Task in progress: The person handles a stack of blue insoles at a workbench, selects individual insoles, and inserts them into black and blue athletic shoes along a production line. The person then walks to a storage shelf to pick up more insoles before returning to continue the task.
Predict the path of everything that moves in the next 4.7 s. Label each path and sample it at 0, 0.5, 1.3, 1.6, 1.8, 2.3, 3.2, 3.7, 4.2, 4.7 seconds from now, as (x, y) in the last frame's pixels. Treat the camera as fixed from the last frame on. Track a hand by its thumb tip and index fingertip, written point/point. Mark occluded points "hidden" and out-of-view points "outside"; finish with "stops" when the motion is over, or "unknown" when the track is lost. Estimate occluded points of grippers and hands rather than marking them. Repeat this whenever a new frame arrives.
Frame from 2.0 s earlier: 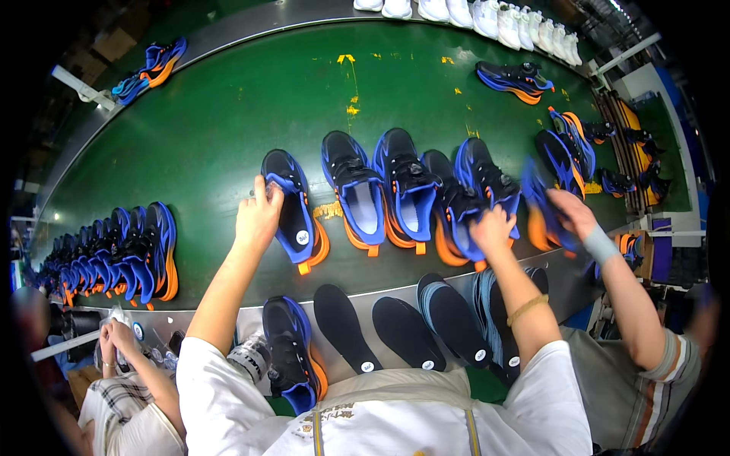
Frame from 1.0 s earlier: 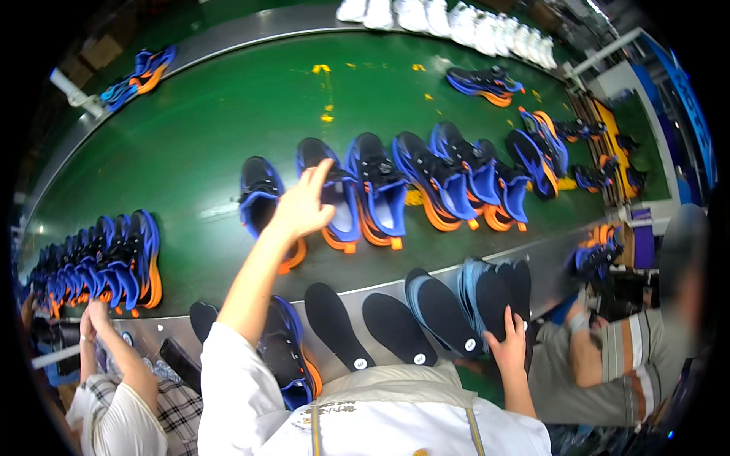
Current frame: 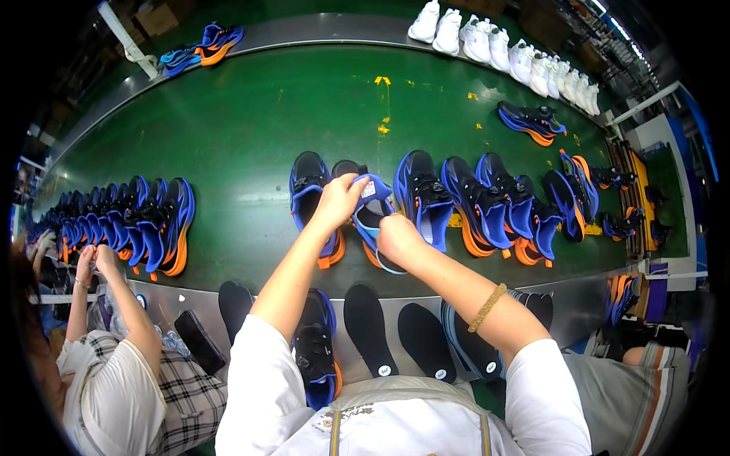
black and blue athletic shoe: (423, 198) (423, 198) (423, 198) (423, 198) (423, 198) (423, 198) (423, 198) (428, 215) stops
black and blue insole: (374, 222) (373, 226) hidden hidden hidden (379, 241) (362, 228) hidden hidden hidden
black and blue insole: (476, 344) hidden hidden hidden hidden hidden (501, 319) (543, 278) (448, 225) (443, 225)
left hand: (368, 179)/(357, 178) (368, 190)/(358, 186) (365, 198)/(358, 196) (373, 201)/(366, 202) (372, 203)/(365, 203) (375, 218)/(370, 197) (343, 178)/(343, 163) (435, 182)/(420, 176) (443, 190)/(430, 186) (443, 192)/(429, 188)
right hand: (383, 236)/(386, 234) (377, 238)/(380, 232) (376, 246)/(380, 242) (382, 250)/(385, 244) (382, 253)/(384, 250) (384, 274)/(388, 263) (481, 335)/(494, 313) (539, 318)/(552, 298) (456, 239)/(455, 236) (455, 245)/(454, 243)

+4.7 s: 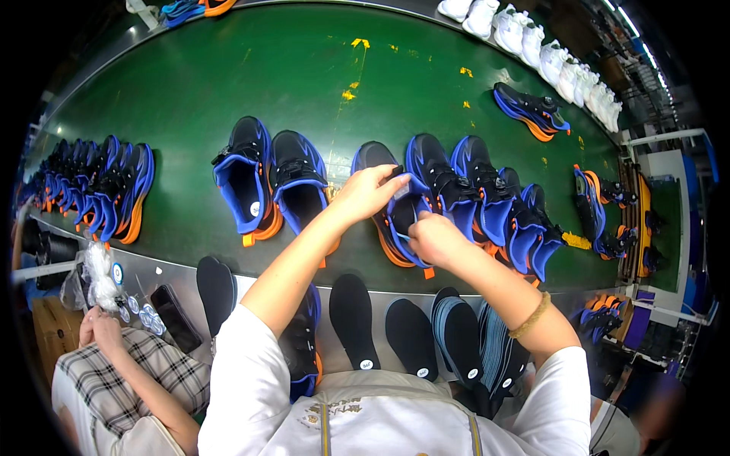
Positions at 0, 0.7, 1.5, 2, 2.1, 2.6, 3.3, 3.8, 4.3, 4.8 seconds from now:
black and blue athletic shoe: (390, 203) (393, 204) (382, 203) (365, 186) stops
black and blue athletic shoe: (440, 185) (440, 185) (440, 185) (440, 185) (440, 185) (437, 203) (432, 206) (427, 205) (428, 203) (423, 215)
black and blue insole: (401, 214) (396, 216) (388, 218) (365, 202) stops
black and blue insole: hidden hidden (540, 331) (540, 342) (539, 341) (514, 270) (448, 218) (433, 221) (440, 225) (450, 240)
left hand: (404, 178)/(392, 170) (398, 177)/(392, 165) (369, 194)/(372, 185) (353, 124)/(341, 133) (423, 172)/(411, 161) (455, 172)/(431, 177) (452, 190)/(433, 186) (448, 188)/(438, 194) (450, 201)/(441, 171) (442, 228)/(433, 205)
right hand: (413, 239)/(413, 236) (401, 233)/(401, 228) (396, 277)/(398, 263) (519, 362)/(532, 353) (518, 369)/(531, 362) (501, 266)/(497, 269) (451, 243)/(453, 240) (436, 236)/(437, 232) (442, 259)/(449, 256) (450, 293)/(458, 287)

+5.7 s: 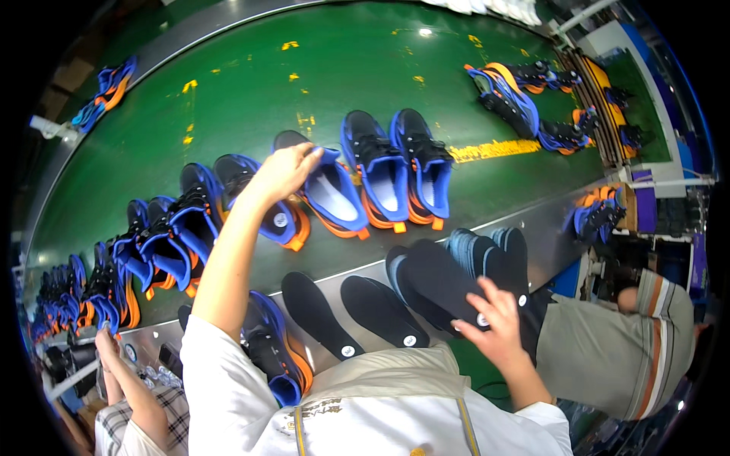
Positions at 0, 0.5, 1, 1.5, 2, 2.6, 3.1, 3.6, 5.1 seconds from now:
black and blue athletic shoe: (321, 184) (313, 201) (318, 193) (315, 194) (315, 193) (316, 194) (325, 191) stops
black and blue athletic shoe: (423, 165) (423, 165) (423, 165) (423, 165) (423, 165) (423, 165) (425, 158) (427, 138) (427, 138)
black and blue insole: (447, 283) (329, 199) (326, 201) (328, 202) (329, 205) (329, 210) (343, 215) stops
black and blue insole: hidden hidden hidden hidden hidden hidden (520, 259) (525, 277) (391, 174)
left hand: (316, 152)/(307, 149) (301, 162)/(303, 181) (311, 163)/(306, 176) (315, 165)/(307, 185) (312, 169)/(303, 179) (324, 185)/(310, 171) (304, 131)/(295, 106) (388, 151)/(370, 136) (393, 143)/(382, 150)
right hand: (457, 323)/(469, 300) (399, 251)/(400, 243) (342, 218)/(346, 212) (349, 223)/(352, 220) (351, 220)/(353, 217) (361, 254)/(368, 245) (431, 213)/(436, 193) (520, 278)/(530, 253) (401, 189)/(402, 183)

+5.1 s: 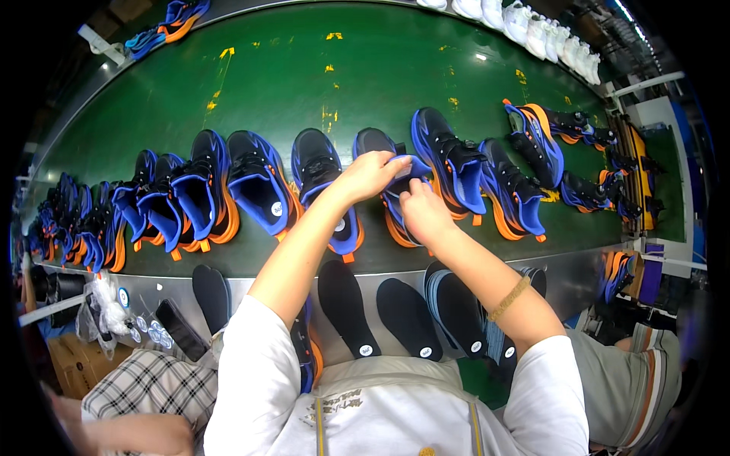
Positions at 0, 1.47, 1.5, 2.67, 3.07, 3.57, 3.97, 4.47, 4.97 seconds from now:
black and blue athletic shoe: (389, 186) (386, 187) (385, 188) (349, 168) stops
black and blue athletic shoe: (447, 163) (447, 163) (447, 163) (447, 163) (447, 163) (447, 163) (447, 163) (447, 168) (456, 183)
black and blue athletic shoe: (306, 356) (306, 356) (306, 356) (306, 356) (306, 356) (320, 342) (398, 287) (409, 199) (409, 199)
black and blue insole: (398, 192) (399, 198) (398, 201) (348, 185) stops
black and blue insole: hidden hidden hidden (527, 307) (527, 307) (527, 307) (525, 300) (546, 284) (489, 217)
left hand: (407, 161)/(396, 165) (397, 167)/(389, 150) (396, 171)/(390, 154) (324, 179)/(323, 178) (276, 346)/(276, 335) (303, 341)/(294, 325) (394, 236)/(374, 226) (470, 165)/(457, 139) (476, 156)/(449, 162)
right hand: (405, 208)/(408, 203) (405, 230)/(410, 225) (406, 235)/(413, 231) (373, 256)/(376, 223) (468, 331)/(475, 310) (492, 327)/(502, 305) (528, 330)/(538, 315) (545, 316)/(554, 301) (495, 214)/(494, 219)

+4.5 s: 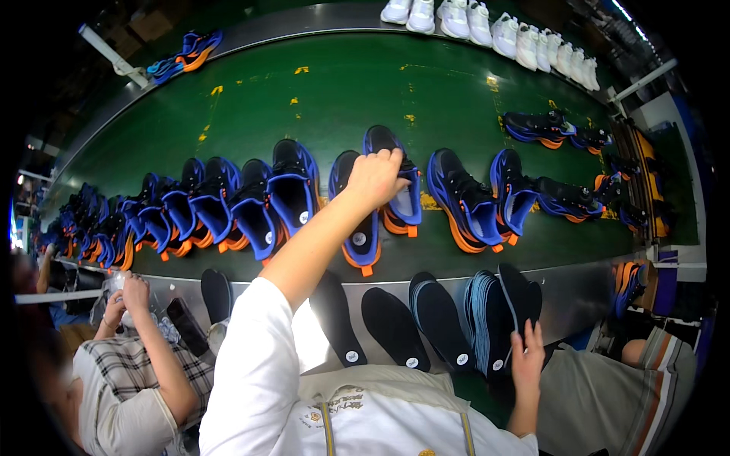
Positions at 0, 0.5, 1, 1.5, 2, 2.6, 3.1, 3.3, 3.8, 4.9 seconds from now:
black and blue athletic shoe: (394, 182) (408, 198) (407, 197) (404, 196) (403, 198) (406, 204) (407, 194) stops
black and blue insole: (516, 301) (433, 228) (416, 205) (410, 210) (414, 209) (422, 224) (419, 208) stops
black and blue insole: (443, 324) (443, 324) (443, 324) (443, 324) (443, 324) (443, 324) (443, 324) (472, 315) (496, 306) (473, 217)
left hand: (408, 177)/(395, 153) (420, 168)/(398, 177) (416, 169)/(401, 175) (412, 172)/(399, 182) (410, 177)/(406, 159) (405, 217)/(405, 210) (384, 164)/(378, 169) (394, 166)/(381, 176) (477, 187)/(460, 176) (480, 181)/(465, 183)
right hand: (514, 337)/(527, 321) (442, 225)/(443, 231) (426, 230)/(429, 225) (415, 220)/(418, 219) (419, 233)/(425, 229) (434, 277)/(433, 266) (512, 299)/(517, 286) (474, 352)/(484, 337) (495, 337)/(513, 314) (479, 230)/(481, 230)

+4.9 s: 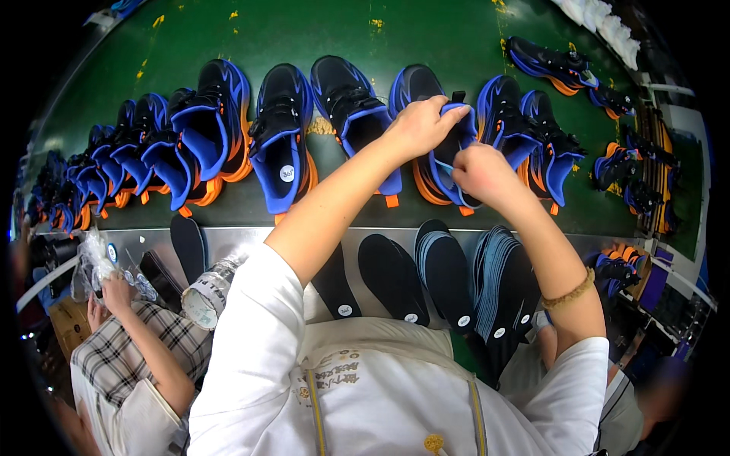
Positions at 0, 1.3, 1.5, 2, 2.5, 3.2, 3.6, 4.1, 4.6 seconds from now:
black and blue athletic shoe: (433, 137) (426, 137) (418, 148) (423, 122) stops
black and blue athletic shoe: (505, 123) (505, 123) (505, 123) (503, 134) (496, 156) stops
black and blue insole: (447, 157) (440, 164) (436, 187) hidden hidden hidden hidden hidden (449, 162)
black and blue insole: (513, 294) (513, 294) (513, 294) (525, 284) (575, 242) (515, 175) (500, 169) (508, 177) (516, 187)
left hand: (464, 111)/(444, 110) (454, 129)/(449, 104) (440, 166)/(437, 142) (514, 153)/(533, 123) (526, 138)/(502, 125) (528, 144)/(502, 138) (525, 147)/(501, 139) (524, 153)/(506, 138) (391, 206)/(381, 190)
right hand: (454, 175)/(458, 175) (448, 212)/(455, 206) (446, 249)/(446, 235) (502, 316)/(531, 295) (568, 255)/(564, 253) (510, 201)/(512, 195) (496, 178)/(496, 176) (495, 181)/(490, 172) (507, 242)/(511, 218)

